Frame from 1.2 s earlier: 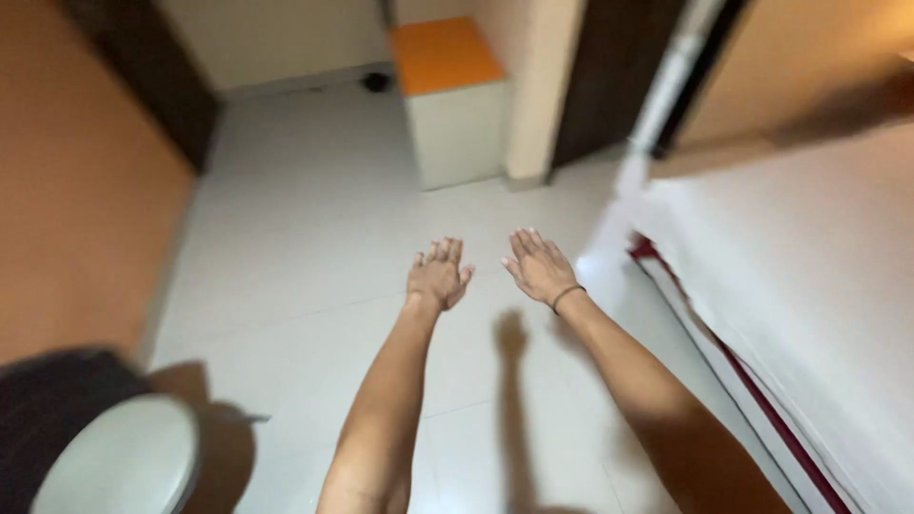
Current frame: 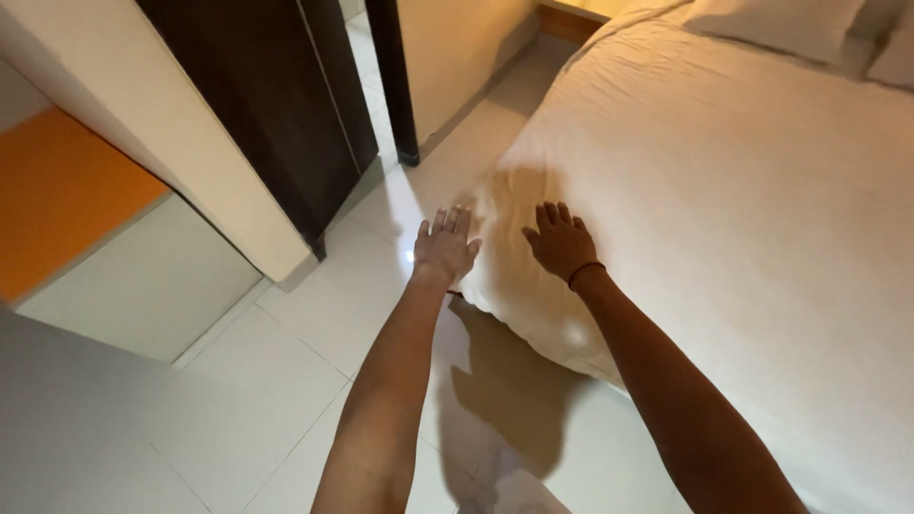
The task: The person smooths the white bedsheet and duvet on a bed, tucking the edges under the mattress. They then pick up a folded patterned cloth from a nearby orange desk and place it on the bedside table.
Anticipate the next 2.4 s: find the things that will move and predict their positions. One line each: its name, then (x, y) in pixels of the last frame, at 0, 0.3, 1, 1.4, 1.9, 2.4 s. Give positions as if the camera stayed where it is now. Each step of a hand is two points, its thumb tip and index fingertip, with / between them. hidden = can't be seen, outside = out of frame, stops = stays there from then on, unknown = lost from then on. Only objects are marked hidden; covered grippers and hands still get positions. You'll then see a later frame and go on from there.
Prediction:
left hand: (478, 241)/(465, 208) (437, 185)/(425, 154) (426, 71)/(414, 46) (423, 34)/(418, 11) (440, 13)/outside outside
right hand: (527, 231)/(541, 206) (481, 171)/(495, 148) (466, 65)/(480, 48) (458, 34)/(474, 21) (468, 16)/(485, 5) outside

